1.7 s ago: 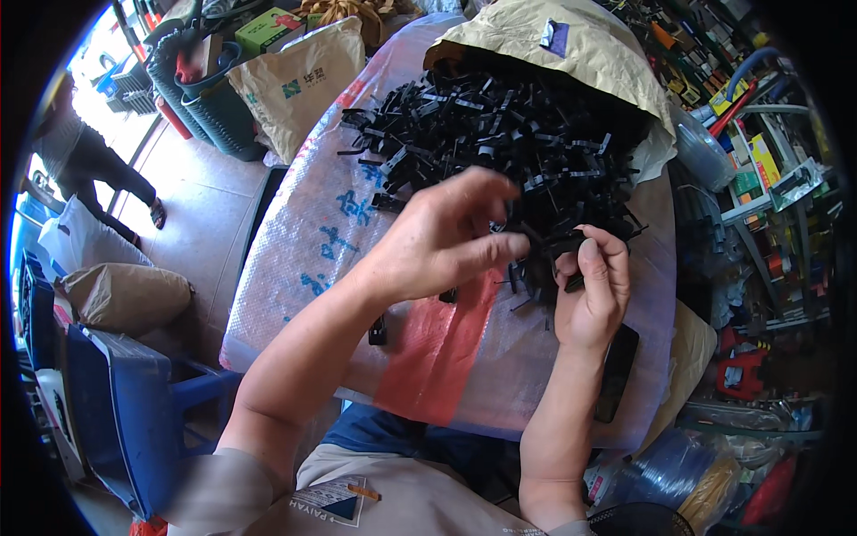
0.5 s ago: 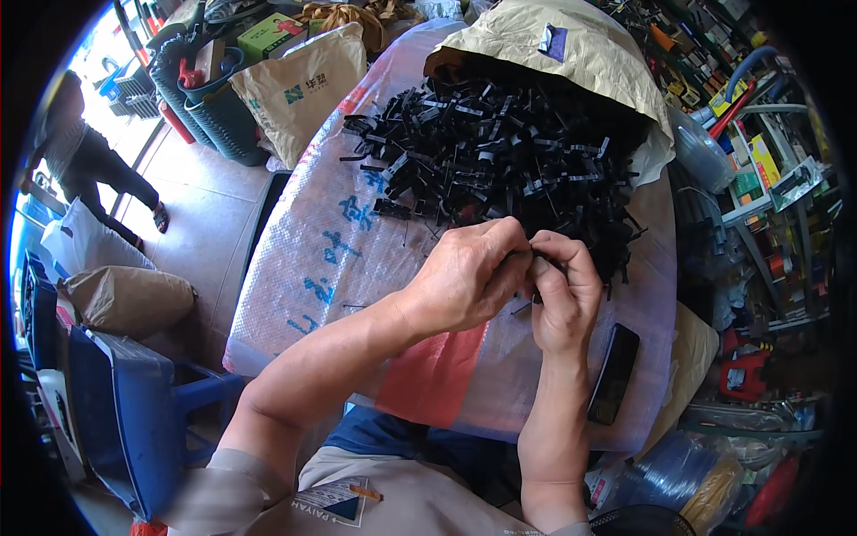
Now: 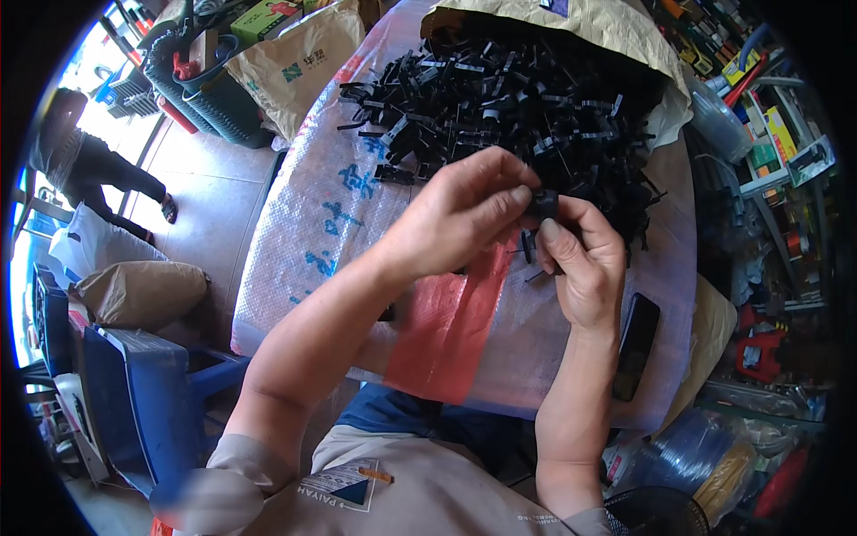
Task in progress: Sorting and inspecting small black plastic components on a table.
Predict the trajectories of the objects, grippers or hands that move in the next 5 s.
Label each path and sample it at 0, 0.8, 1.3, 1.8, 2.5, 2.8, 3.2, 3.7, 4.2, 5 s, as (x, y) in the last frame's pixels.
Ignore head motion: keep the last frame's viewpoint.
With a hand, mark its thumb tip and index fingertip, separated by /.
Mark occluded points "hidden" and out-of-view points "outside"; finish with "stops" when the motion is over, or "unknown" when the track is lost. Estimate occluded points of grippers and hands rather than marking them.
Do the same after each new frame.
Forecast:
black plastic clip: (542, 204) (430, 122) hidden hidden hidden hidden hidden hidden hidden hidden
black plastic clip: (451, 261) (451, 261) (451, 261) (511, 207) (538, 210) (536, 222) (547, 211) (540, 216) (489, 202) hidden
black plastic clip: (387, 312) (387, 312) (387, 312) (387, 312) (387, 312) (387, 312) (387, 312) (387, 312) (387, 312) (531, 204)
left hand: (526, 199)/(532, 191) (431, 126)/(449, 120) (450, 165)/(454, 167) (475, 196)/(480, 175) (521, 221)/(525, 207) (525, 231)/(525, 221) (526, 198)/(531, 207) (532, 220)/(543, 212) (490, 209)/(502, 186) (491, 186)/(492, 171)
right hand: (547, 220)/(541, 202) (445, 266)/(472, 242) (476, 251)/(483, 237) (537, 225)/(530, 208) (546, 221)/(539, 203) (545, 225)/(543, 211) (544, 224)/(542, 214) (543, 224)/(542, 230) (502, 226)/(508, 217) (560, 214)/(554, 199)

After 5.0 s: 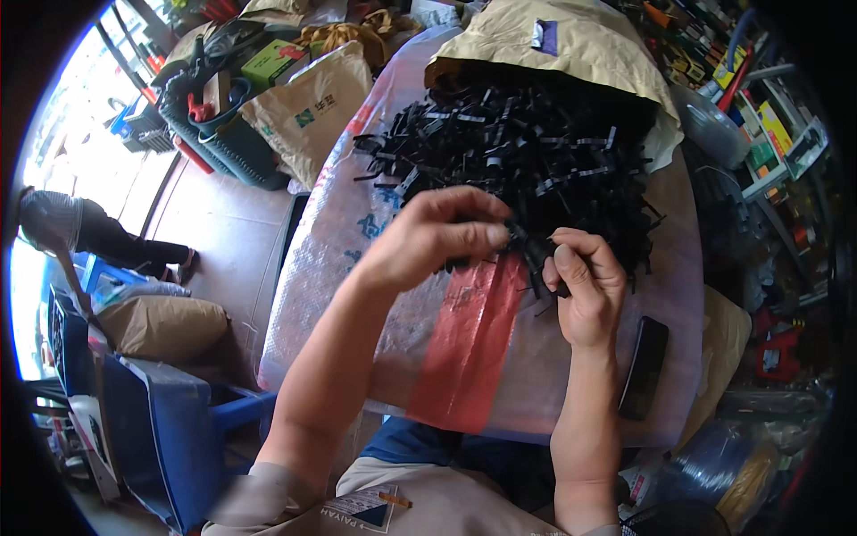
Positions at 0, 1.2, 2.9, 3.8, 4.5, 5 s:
black plastic clip: hidden hidden (531, 245) (537, 257) (544, 251) (522, 267)
left hand: (499, 231)/(500, 215) (530, 237)/(528, 251) (504, 237)/(502, 221) (528, 259)/(525, 253) (528, 245)/(532, 245) (525, 285)/(527, 262)
right hand: (563, 251)/(557, 237) (548, 260)/(547, 247) (560, 247)/(559, 241) (547, 255)/(541, 241) (553, 258)/(549, 256) (537, 276)/(535, 280)

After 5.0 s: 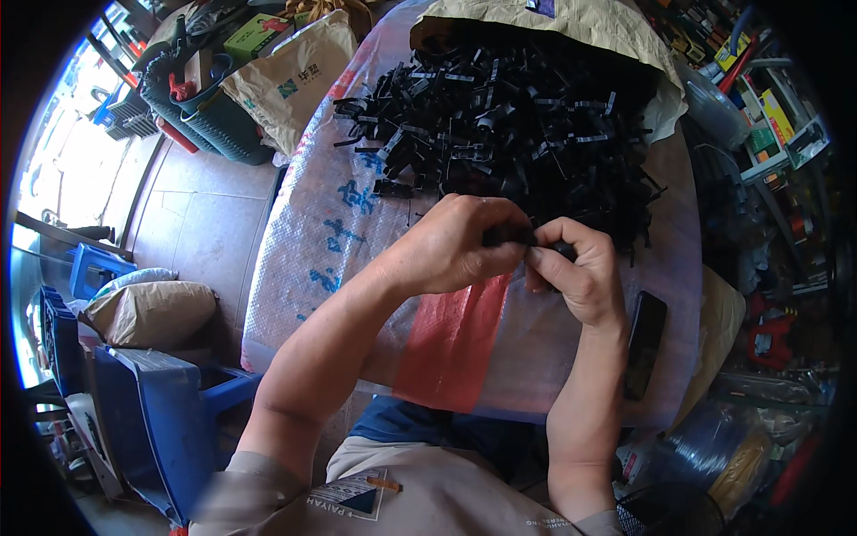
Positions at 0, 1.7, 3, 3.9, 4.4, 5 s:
black plastic clip: hidden (510, 257) (528, 221) (538, 219) (541, 219) (530, 232)
left hand: (518, 255)/(521, 231) (508, 226)/(508, 216) (524, 225)/(518, 217) (516, 205)/(524, 215) (533, 239)/(532, 213) (530, 256)/(532, 224)
right hand: (531, 246)/(529, 250) (522, 244)/(522, 221) (543, 223)/(534, 205) (548, 234)/(543, 217) (548, 231)/(543, 229) (541, 244)/(536, 243)

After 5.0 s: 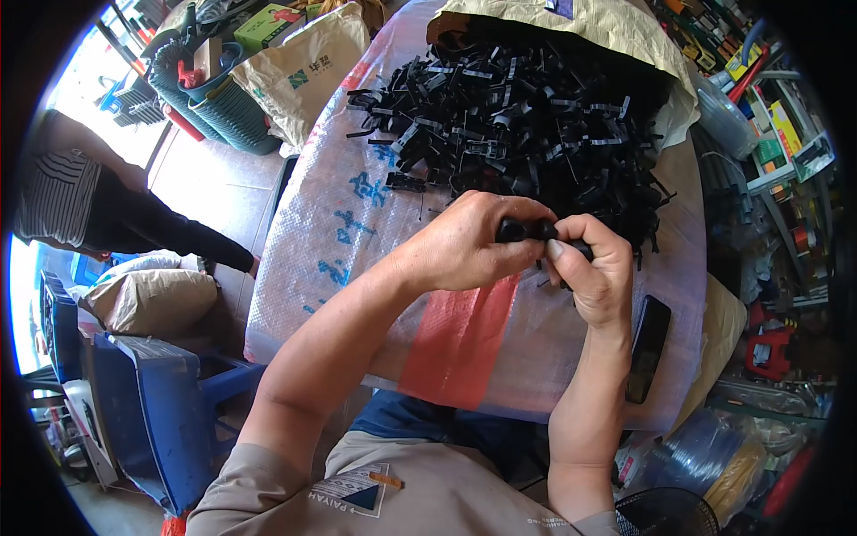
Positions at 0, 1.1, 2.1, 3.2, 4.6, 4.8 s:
black plastic clip: hidden (548, 231) (549, 223) (531, 240) hidden hidden
left hand: (540, 254)/(543, 223) (531, 218)/(525, 210) (538, 223)/(540, 219) (534, 202)/(557, 208) (530, 195)/(526, 203) (510, 188)/(510, 203)
right hand: (551, 243)/(546, 241) (584, 220)/(582, 203) (565, 230)/(562, 217) (649, 218)/(628, 193) (559, 272)/(563, 254) (544, 270)/(548, 255)

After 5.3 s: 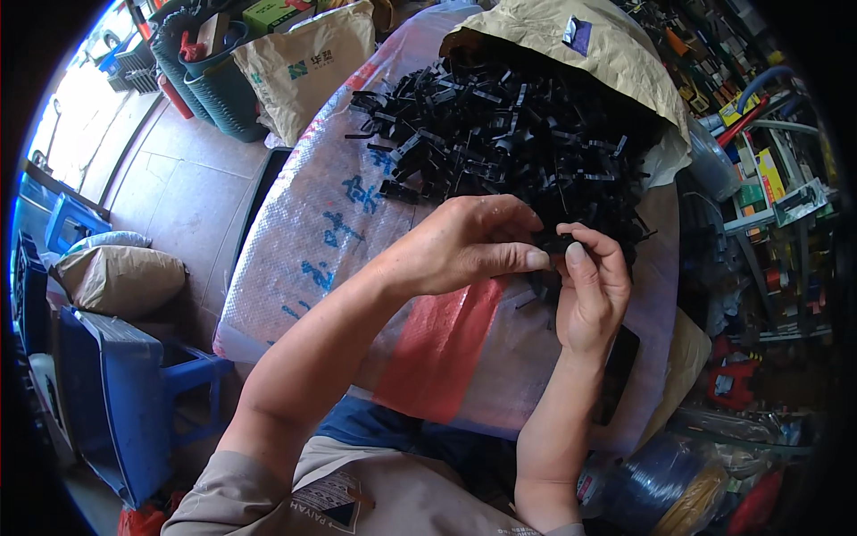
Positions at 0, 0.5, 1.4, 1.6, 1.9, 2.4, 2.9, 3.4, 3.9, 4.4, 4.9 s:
black plastic clip: (553, 245) (544, 241) (555, 248) (554, 248) (546, 240) (533, 263) (493, 249) hidden hidden hidden hidden
black plastic clip: hidden hidden hidden hidden hidden hidden (552, 295) (562, 266) (552, 267) (552, 270) (538, 283)
left hand: (539, 261)/(537, 230) (535, 250)/(536, 233) (536, 264)/(549, 246) (536, 265)/(549, 247) (532, 240)/(541, 229) (533, 278)/(539, 250) (508, 227)/(513, 223) (553, 287)/(550, 246) (542, 279)/(547, 267) (543, 261)/(543, 265) (540, 295)/(541, 271)
right hand: (578, 248)/(578, 228) (555, 252)/(552, 232) (561, 258)/(565, 242) (561, 259)/(563, 241) (556, 259)/(556, 239) (547, 274)/(541, 268) (553, 300)/(557, 271) (589, 268)/(583, 251) (563, 274)/(562, 258) (557, 282)/(556, 272) (548, 296)/(544, 296)

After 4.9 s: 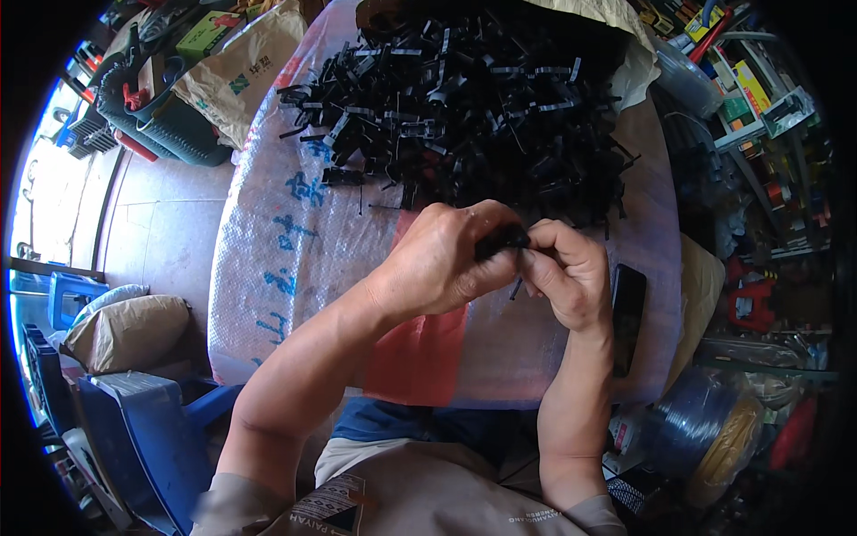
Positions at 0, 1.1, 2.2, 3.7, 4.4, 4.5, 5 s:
black plastic clip: hidden (507, 207) (516, 223) (541, 223) hidden hidden hidden
black plastic clip: hidden hidden hidden hidden (460, 220) (460, 220) (467, 238)
left hand: (512, 253)/(511, 225) (501, 225)/(491, 191) (509, 226)/(503, 220) (478, 201)/(460, 209) (421, 158)/(433, 162) (419, 152)/(430, 162) (428, 163)/(435, 155)
right hand: (524, 251)/(520, 252) (538, 211)/(524, 203) (528, 234)/(523, 215) (535, 237)/(537, 226) (522, 223)/(528, 185) (500, 215)/(500, 171) (502, 234)/(499, 218)

